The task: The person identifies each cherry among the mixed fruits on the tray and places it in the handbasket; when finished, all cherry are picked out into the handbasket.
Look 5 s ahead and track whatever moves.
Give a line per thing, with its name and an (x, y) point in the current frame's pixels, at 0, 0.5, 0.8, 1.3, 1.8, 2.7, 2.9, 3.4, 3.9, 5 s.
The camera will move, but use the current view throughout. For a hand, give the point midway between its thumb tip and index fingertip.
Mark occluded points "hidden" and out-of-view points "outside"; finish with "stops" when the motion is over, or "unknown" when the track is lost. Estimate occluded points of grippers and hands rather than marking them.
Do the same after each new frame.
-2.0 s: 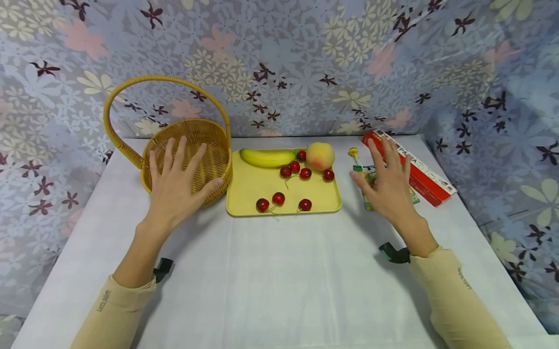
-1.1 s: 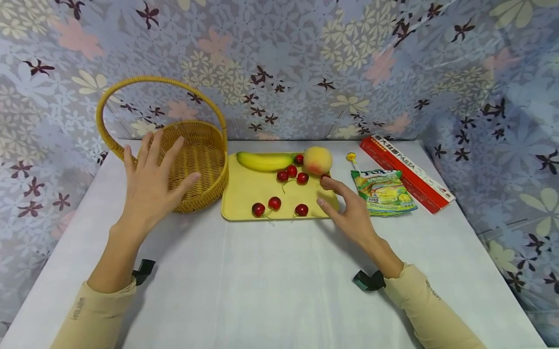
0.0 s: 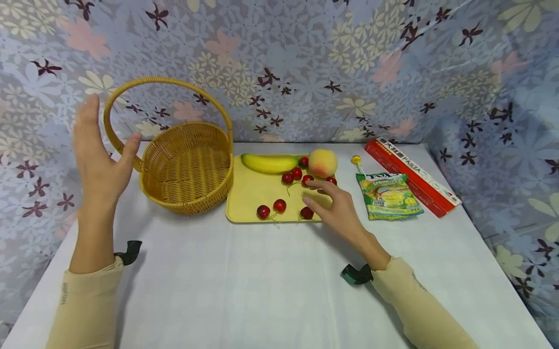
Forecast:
red cherry: (307, 213) (307, 213) (307, 213) (307, 213) (307, 213) (307, 211) (307, 212) (301, 203) (256, 185) (168, 165)
left hand: (126, 116) (141, 139) (155, 150) (164, 161) (156, 165) stops
right hand: (313, 193) (309, 203) (309, 205) (308, 205) (307, 208) (308, 208) (310, 210) (307, 202) (260, 185) (217, 173)

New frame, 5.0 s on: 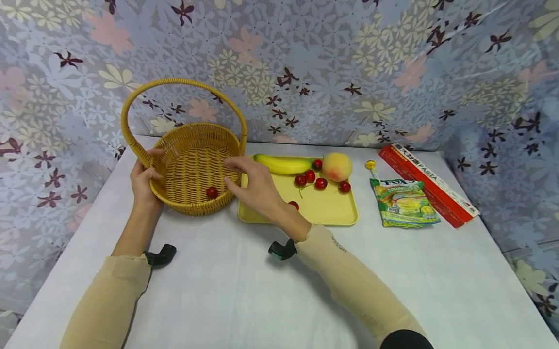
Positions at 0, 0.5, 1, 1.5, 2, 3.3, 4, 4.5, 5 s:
red cherry: (293, 206) (293, 206) (293, 206) (293, 206) (294, 206) (274, 177) (223, 173) (220, 168) (220, 168)
right hand: (233, 171) (268, 174) (287, 190) (294, 203) (293, 208) (276, 179) (227, 175) (255, 176) (268, 189)

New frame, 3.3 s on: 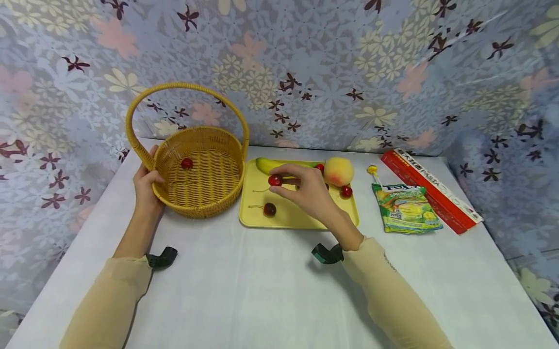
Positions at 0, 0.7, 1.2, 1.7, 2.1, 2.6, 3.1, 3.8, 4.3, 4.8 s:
red cherry: (275, 180) (225, 175) (223, 169) stops
dark red cherry: (269, 209) (269, 209) (269, 209) (269, 209) (270, 204) (271, 204) (272, 197) (240, 171) (214, 172) (234, 171)
right hand: (277, 182) (229, 177) (257, 179) (270, 193) (273, 203) (276, 204) (276, 197) (244, 172) (220, 172) (250, 170)

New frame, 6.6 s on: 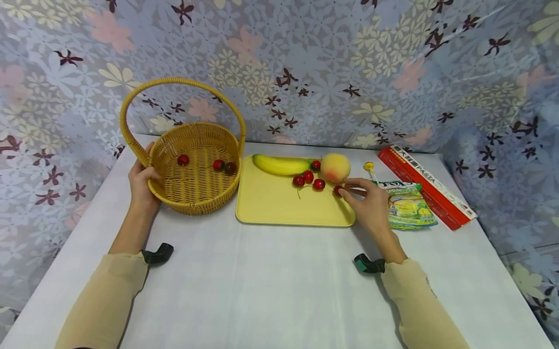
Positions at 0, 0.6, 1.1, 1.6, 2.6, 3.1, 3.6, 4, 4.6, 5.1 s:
red cherry: (338, 191) (324, 199) (323, 198) (288, 180) (206, 171) stops
red cherry: (319, 184) (319, 184) (319, 184) (319, 184) (319, 184) (319, 184) (318, 184) (318, 184) (307, 191) (299, 195)
right hand: (349, 186) (332, 198) (330, 198) (296, 181) (232, 175) (279, 174) (316, 181) (322, 184) (317, 191) (303, 195)

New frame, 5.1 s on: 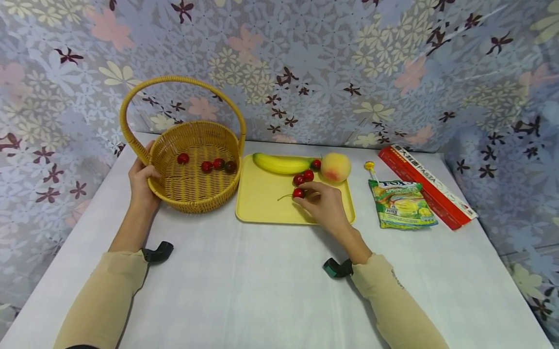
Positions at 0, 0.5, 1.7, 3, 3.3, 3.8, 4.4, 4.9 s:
red cherry: (299, 194) (296, 191) (213, 178) (229, 178) stops
red cherry: (298, 179) (298, 179) (298, 179) (298, 180) (295, 184) (290, 188) (266, 177) (232, 171)
right hand: (304, 194) (302, 191) (222, 174) (304, 176) (300, 182) (293, 188) (273, 176) (239, 169)

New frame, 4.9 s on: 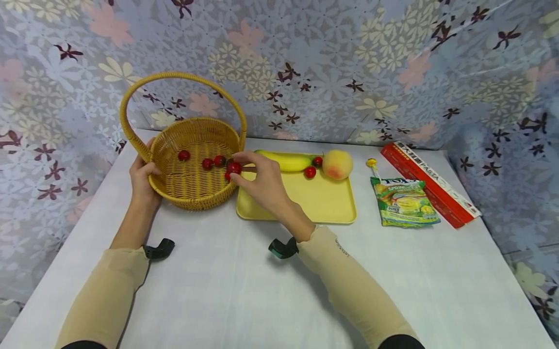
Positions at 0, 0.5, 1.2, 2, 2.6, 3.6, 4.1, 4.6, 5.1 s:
red cherry: (233, 169) (212, 170) (207, 175) stops
red cherry: (310, 173) (310, 173) (310, 173) (311, 172) (302, 176) (277, 196) (277, 195) (277, 195) (263, 181)
right hand: (240, 167) (219, 171) (267, 169) (312, 169) (309, 178) (283, 197) (283, 197) (283, 196) (270, 181)

